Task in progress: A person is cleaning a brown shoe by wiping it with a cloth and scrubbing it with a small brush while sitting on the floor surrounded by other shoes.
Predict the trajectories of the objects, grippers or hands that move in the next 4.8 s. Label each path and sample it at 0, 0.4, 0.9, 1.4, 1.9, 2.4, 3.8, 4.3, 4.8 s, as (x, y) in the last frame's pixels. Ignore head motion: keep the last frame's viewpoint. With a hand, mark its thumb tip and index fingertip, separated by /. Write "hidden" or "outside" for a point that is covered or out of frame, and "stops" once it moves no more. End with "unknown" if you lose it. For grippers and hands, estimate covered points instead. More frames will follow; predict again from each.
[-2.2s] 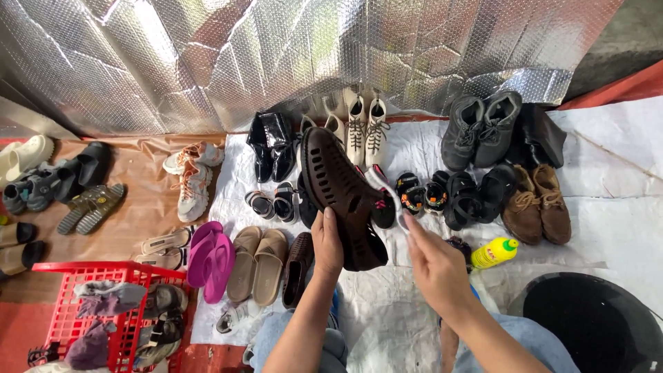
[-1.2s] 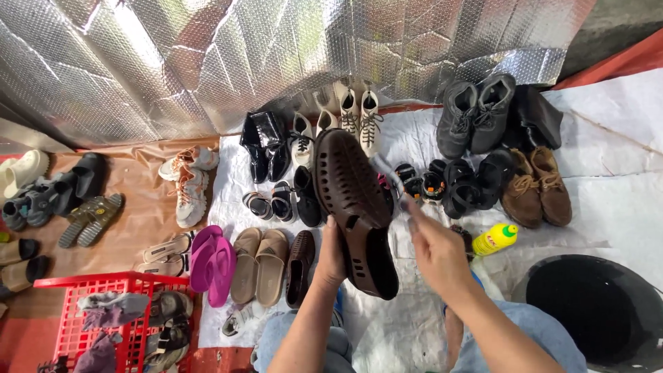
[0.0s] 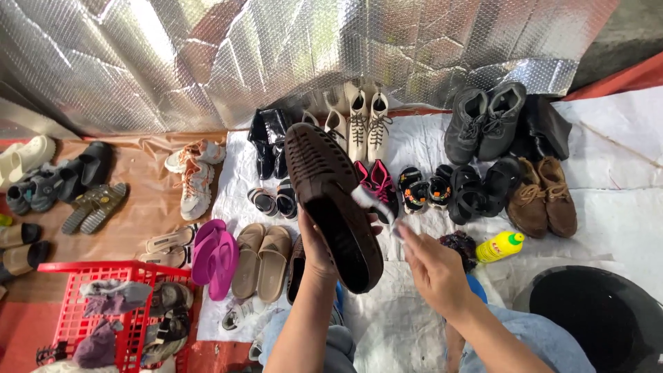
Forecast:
brown perforated shoe: (331, 205) (339, 202) (339, 194) (318, 197) (334, 193) (322, 190) (308, 193) (337, 193) (316, 197)
white and purple toothbrush: (383, 211) (402, 200) (394, 211) (403, 247) (389, 226) (390, 236) (398, 219) (392, 237) (406, 215)
left hand: (304, 205)/(356, 193) (316, 197)/(356, 189) (328, 199)/(334, 192) (294, 201)/(319, 180) (316, 200)/(338, 187) (321, 211)/(331, 203) (278, 192)/(339, 187) (314, 196)/(339, 183) (281, 198)/(342, 184)
right hand: (406, 249)/(406, 228) (437, 234)/(423, 216) (446, 228)/(423, 215) (457, 266)/(430, 246) (424, 271)/(408, 240) (410, 273)/(391, 242) (441, 253)/(427, 232) (455, 257)/(421, 239) (436, 261)/(425, 231)

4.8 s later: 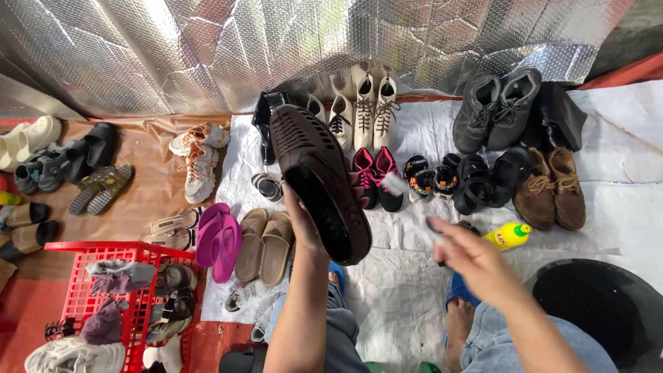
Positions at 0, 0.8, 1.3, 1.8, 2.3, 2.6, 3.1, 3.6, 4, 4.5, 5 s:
brown perforated shoe: (321, 182) (335, 187) (349, 188) (334, 184) (342, 193) (365, 211) (404, 240) (352, 199) (327, 204) (338, 209) (341, 191)
white and purple toothbrush: (412, 203) (376, 213) (383, 215) (382, 234) (408, 212) (448, 173) (496, 169) (477, 209) (414, 267) (406, 262) (406, 262)
dark patterned cloth: (464, 230) (464, 230) (464, 230) (464, 230) (464, 230) (464, 230) (464, 230) (464, 230) (464, 230) (455, 247) (452, 242)
left hand: (286, 183)/(348, 170) (320, 196)/(358, 189) (313, 210)/(350, 210) (304, 217)/(344, 222) (335, 204)/(391, 223) (344, 207)/(401, 236) (389, 231)/(389, 232) (349, 163)/(358, 191) (301, 199)/(343, 198) (311, 205)/(356, 204) (330, 203)/(354, 187)
right hand: (442, 251)/(431, 221) (424, 258)/(413, 233) (424, 244)/(412, 223) (422, 271)/(408, 256) (428, 247)/(418, 228) (454, 218)/(444, 196) (479, 210)/(472, 186) (461, 229)/(466, 204) (405, 280)/(401, 274) (431, 257)/(451, 238) (445, 245)/(453, 245)

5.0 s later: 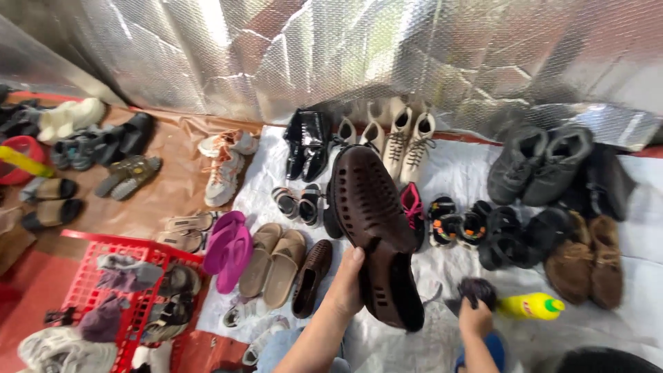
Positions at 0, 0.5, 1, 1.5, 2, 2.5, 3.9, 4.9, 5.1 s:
brown perforated shoe: (375, 236) (401, 233) (416, 285) (422, 256) (395, 245) (445, 278) (386, 228) (349, 209) (349, 202)
dark patterned cloth: (474, 294) (534, 268) (433, 221) (449, 202) (489, 257) (506, 200) (423, 230) (426, 256) (405, 250)
left hand: (362, 249)/(388, 232) (383, 236)/(396, 215) (427, 274)/(422, 251) (408, 264)/(420, 250) (371, 232)/(420, 222) (425, 263)/(448, 256) (370, 205)/(405, 205) (341, 198)/(370, 185) (374, 207)/(365, 193)
right hand: (466, 296)/(474, 297) (566, 288)/(575, 275) (436, 235)/(455, 211) (461, 222)/(466, 190) (514, 259)/(517, 228) (504, 235)/(530, 209) (424, 268)/(420, 248) (430, 278)/(438, 255) (401, 268)/(396, 263)

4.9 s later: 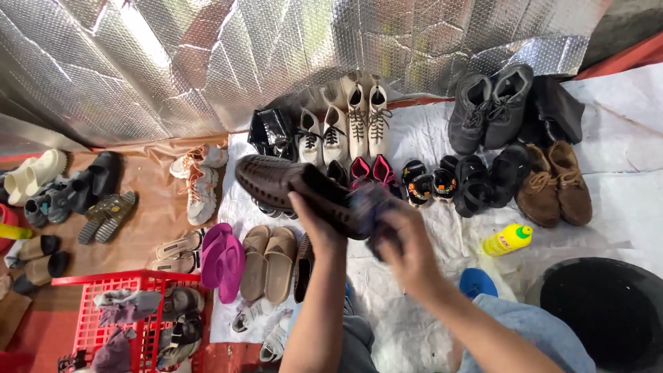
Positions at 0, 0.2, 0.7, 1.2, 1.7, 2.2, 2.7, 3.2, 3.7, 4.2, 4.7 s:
brown perforated shoe: (302, 193) (302, 186) (334, 205) (334, 207) (353, 194) (376, 173) (384, 196) (429, 227) (436, 212) (438, 189) (408, 187)
dark patterned cloth: (373, 216) (358, 216) (426, 198) (385, 220) (402, 225) (414, 203) (447, 195) (487, 156) (494, 159) (404, 214) (470, 198)
left hand: (290, 184)/(318, 167) (322, 185)/(317, 175) (300, 194)/(333, 181) (311, 196)/(343, 183) (326, 190)/(363, 182) (398, 217)/(366, 178) (385, 218)/(384, 199) (416, 261)/(418, 239) (416, 260)/(403, 204) (403, 234)/(391, 217) (415, 235)/(372, 184)
right hand: (381, 234)/(382, 212) (360, 234)/(351, 229) (437, 185)/(457, 166) (395, 228)/(396, 205) (375, 234)/(397, 180) (398, 219)/(422, 190) (445, 197)/(474, 179) (491, 172)/(501, 154) (487, 179)/(492, 157) (392, 229)/(393, 214) (472, 181)/(475, 179)

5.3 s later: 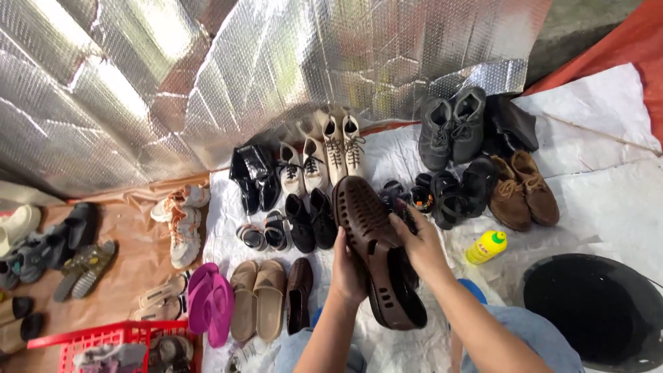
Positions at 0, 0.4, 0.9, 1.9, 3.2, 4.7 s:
brown perforated shoe: (377, 251) (395, 258) (382, 259) (356, 235) (396, 287) (371, 254)
dark patterned cloth: (400, 209) (429, 199) (375, 228) (371, 240) (432, 219) (429, 244)
left hand: (339, 223)/(376, 216) (382, 226)/(396, 225) (369, 234)/(374, 214) (340, 226)/(340, 202) (385, 236)/(408, 248) (343, 225)/(370, 221)
right hand: (393, 214)/(392, 201) (435, 211)/(440, 190) (391, 248)/(375, 238) (387, 264)/(375, 241) (438, 227)/(437, 212) (454, 265)/(426, 246)

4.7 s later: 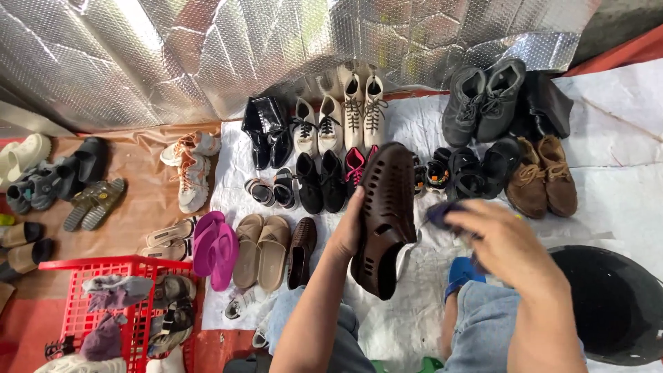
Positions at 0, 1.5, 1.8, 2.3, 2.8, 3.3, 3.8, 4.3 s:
brown perforated shoe: (385, 220) (342, 215) (349, 206) (344, 197) (313, 190) (359, 195) (339, 193) (309, 193)
dark patterned cloth: (448, 217) (427, 206) (396, 213) (394, 220) (393, 236) (400, 263) (418, 217) (372, 247)
left hand: (360, 187)/(388, 186) (324, 183)/(372, 179) (311, 181)/(339, 176) (299, 171)/(337, 161) (270, 186)/(296, 163) (347, 222)/(321, 173) (322, 201)/(314, 175) (271, 203)/(291, 173)
right hand: (470, 241)/(444, 218) (435, 223)/(429, 207) (400, 235)/(393, 222) (407, 235)/(395, 229) (406, 246)/(387, 235) (394, 233)/(390, 221) (428, 216)/(432, 199) (387, 258)/(373, 244)

